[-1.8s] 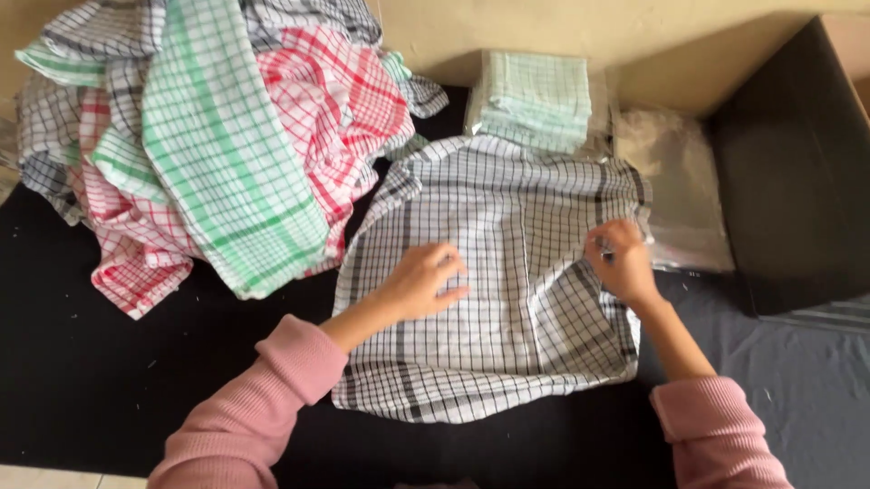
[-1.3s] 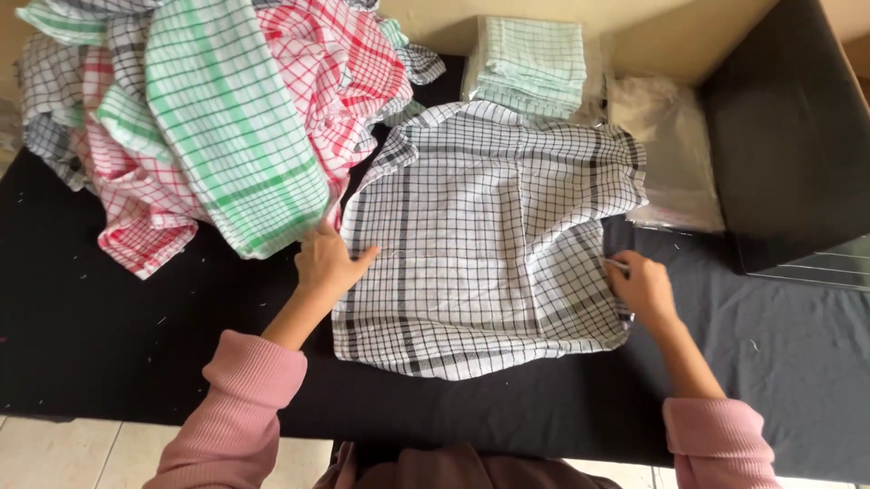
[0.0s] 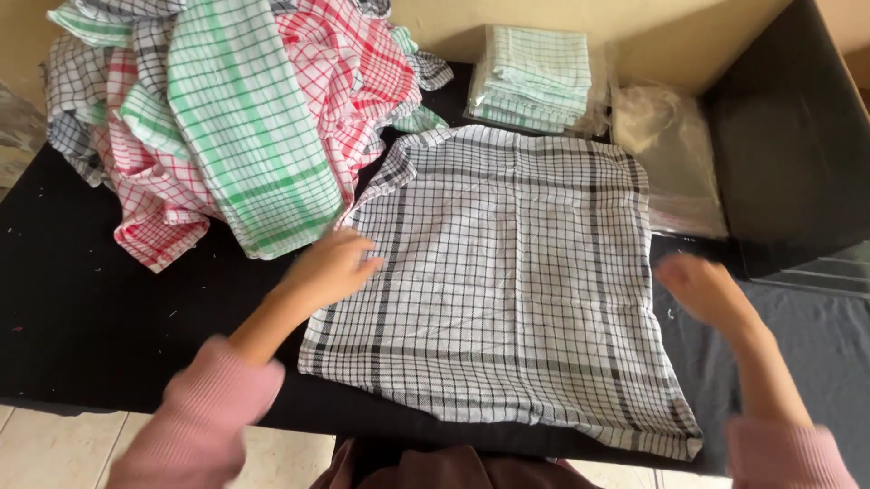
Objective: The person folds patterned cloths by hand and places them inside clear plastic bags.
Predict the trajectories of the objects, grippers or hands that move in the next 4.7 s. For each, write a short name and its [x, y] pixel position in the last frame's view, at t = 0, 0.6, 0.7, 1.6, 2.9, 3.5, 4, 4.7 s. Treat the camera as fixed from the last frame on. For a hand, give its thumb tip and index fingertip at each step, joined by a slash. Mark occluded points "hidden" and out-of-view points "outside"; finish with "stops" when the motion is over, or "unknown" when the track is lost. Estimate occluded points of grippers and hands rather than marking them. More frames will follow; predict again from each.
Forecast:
black and white checkered cloth: [496, 283] [494, 269] [494, 269] [500, 265] [502, 263] [506, 255] [505, 218] [506, 212]
left hand: [384, 266]/[376, 253] [428, 159]/[420, 133] [427, 158]/[421, 132] [395, 215]/[383, 185] [305, 372]/[333, 373] [332, 289]/[339, 287] [352, 184]/[350, 178] [344, 186]/[337, 204]
right hand: [663, 273]/[659, 273] [565, 169]/[578, 151] [567, 168]/[582, 151] [587, 238]/[596, 216] [618, 452]/[613, 406] [670, 403]/[656, 393] [639, 255]/[639, 248] [630, 213]/[656, 207]

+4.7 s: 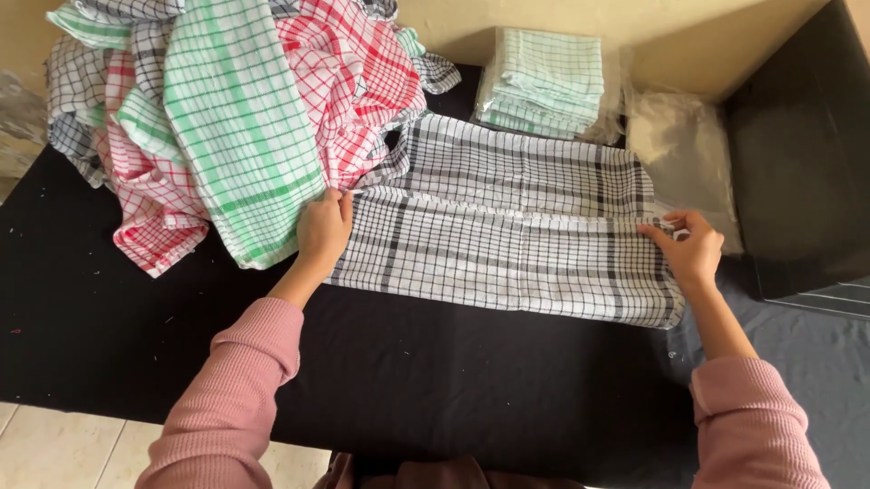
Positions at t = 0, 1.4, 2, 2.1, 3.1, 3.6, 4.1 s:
black and white checkered cloth: [511, 223] [508, 215] [501, 263] [500, 263] [509, 271] [508, 267] [502, 286]
left hand: [349, 192]/[341, 210] [346, 270]/[377, 258] [420, 323]/[435, 309] [433, 310]/[451, 287] [388, 171]/[395, 171] [377, 177]/[381, 171] [358, 199]/[366, 199]
right hand: [639, 227]/[665, 221] [646, 315]/[617, 293] [597, 334]/[588, 310] [574, 302]/[567, 273] [614, 203]/[611, 180] [643, 201]/[653, 194] [689, 267]/[686, 256]

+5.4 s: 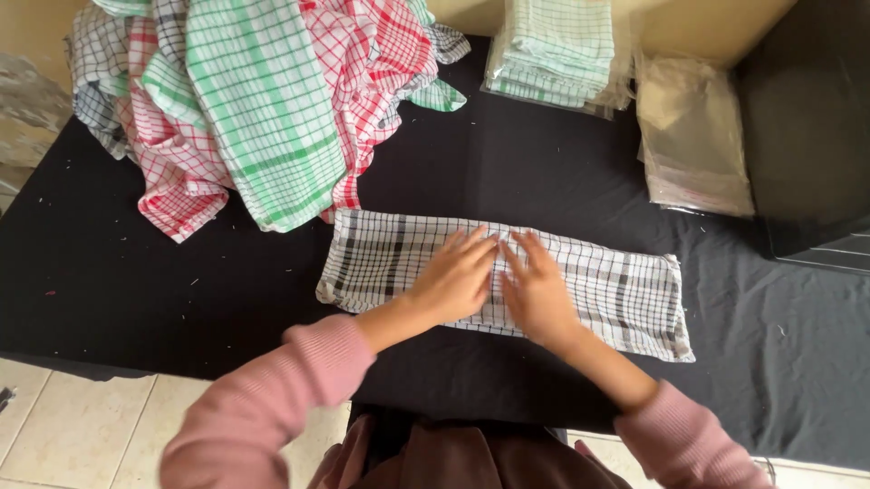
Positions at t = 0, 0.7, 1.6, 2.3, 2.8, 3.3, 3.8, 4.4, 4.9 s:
black and white checkered cloth: [506, 283] [509, 279] [504, 276] [505, 276] [514, 278] [551, 282] [532, 277] [561, 284] [552, 283]
left hand: [487, 277]/[499, 254] [404, 253]/[388, 215] [364, 262]/[322, 246] [359, 244]/[345, 242] [377, 237]/[368, 221] [450, 273]/[467, 251] [371, 258]/[393, 226] [491, 328]/[491, 259] [466, 326]/[464, 269]
right hand: [504, 274]/[501, 245] [633, 272]/[655, 251] [590, 265]/[606, 237] [505, 250]/[516, 221] [549, 242]/[547, 224] [485, 207]/[475, 217] [427, 253]/[418, 222] [479, 226]/[480, 213] [485, 256]/[496, 215]

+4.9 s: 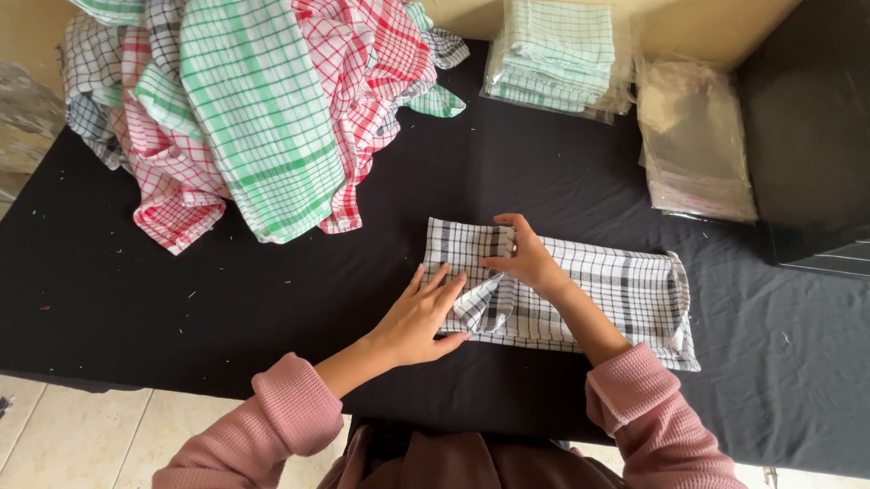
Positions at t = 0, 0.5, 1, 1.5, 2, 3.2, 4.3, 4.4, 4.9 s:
black and white checkered cloth: [555, 292] [553, 293] [558, 295] [562, 290] [564, 292] [598, 298] [597, 303] [597, 304] [558, 291]
left hand: [468, 336]/[465, 279] [469, 336]/[477, 288] [490, 376]/[504, 324] [489, 347]/[508, 306] [469, 279]/[451, 276] [553, 341]/[568, 325] [530, 306]/[502, 261] [545, 302]/[517, 255] [506, 289]/[515, 254]
right hand: [486, 265]/[497, 222] [508, 289]/[488, 220] [438, 275]/[418, 253] [468, 218]/[462, 193] [522, 240]/[516, 217] [558, 256]/[577, 231] [585, 255]/[599, 222] [577, 254]/[585, 223] [534, 248]/[522, 225]

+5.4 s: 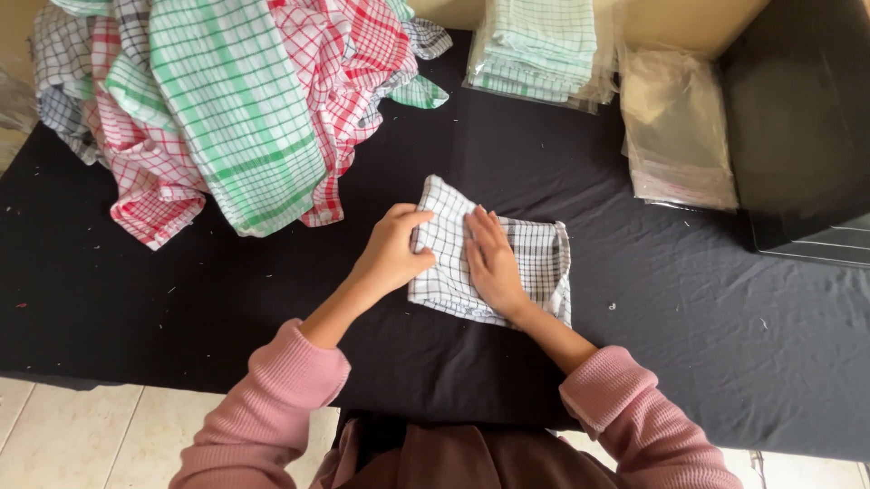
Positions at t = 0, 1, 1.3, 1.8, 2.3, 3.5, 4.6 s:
black and white checkered cloth: [489, 262] [531, 264] [542, 271] [539, 271] [530, 275] [500, 221] [497, 227]
clear plastic bag: hidden hidden hidden hidden hidden [675, 131] [500, 169]
left hand: [426, 252]/[429, 216] [506, 254]/[523, 228] [531, 296]/[535, 263] [541, 315]/[544, 273] [532, 368]/[561, 328] [516, 292]/[533, 257] [484, 192]/[492, 186]
right hand: [469, 239]/[465, 214] [579, 227]/[527, 219] [598, 219]/[553, 229] [564, 229]/[577, 202] [508, 241]/[500, 211] [626, 164]/[648, 164] [473, 241]/[464, 228]

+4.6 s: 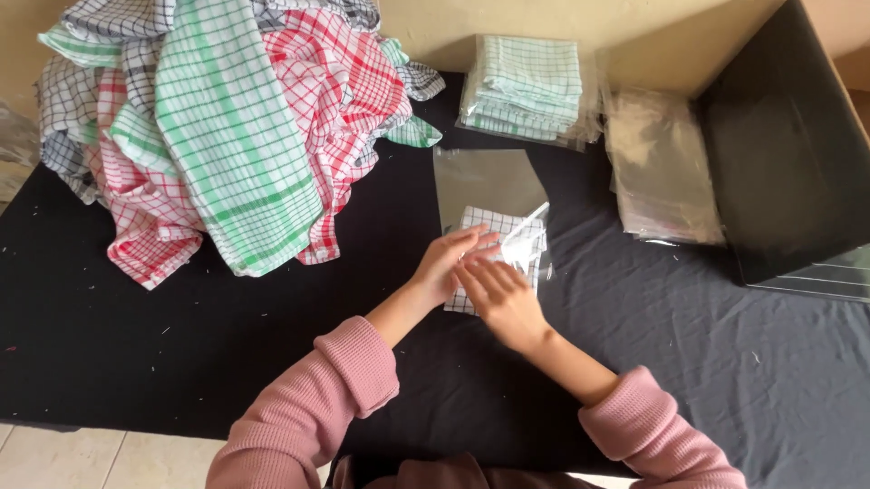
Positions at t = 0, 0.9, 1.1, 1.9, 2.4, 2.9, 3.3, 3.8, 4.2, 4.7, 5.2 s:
black and white checkered cloth: [495, 261] [495, 261] [495, 261] [495, 261] [495, 261] [495, 261] [495, 261] [495, 261] [489, 265] [512, 252] [508, 303]
clear plastic bag: [492, 211] [468, 191] [464, 192] [464, 207] [465, 212] [454, 199] [440, 205] [421, 204] [416, 203] [414, 201] [420, 197]
left hand: [477, 232]/[485, 225] [463, 219]/[465, 201] [466, 219]/[465, 197] [446, 205]/[436, 187] [427, 209]/[454, 209] [387, 194]/[437, 165] [388, 207]/[443, 175] [357, 195]/[409, 167] [353, 192]/[406, 164] [350, 191]/[404, 160] [351, 192]/[412, 152]
right hand: [467, 281]/[457, 269] [493, 259]/[481, 229] [490, 251]/[479, 219] [479, 239]/[472, 209] [469, 232]/[470, 207] [444, 263]/[445, 217] [427, 275]/[422, 220] [524, 236]/[514, 238] [497, 244]/[512, 246] [535, 223]/[536, 219] [510, 269]/[513, 239]

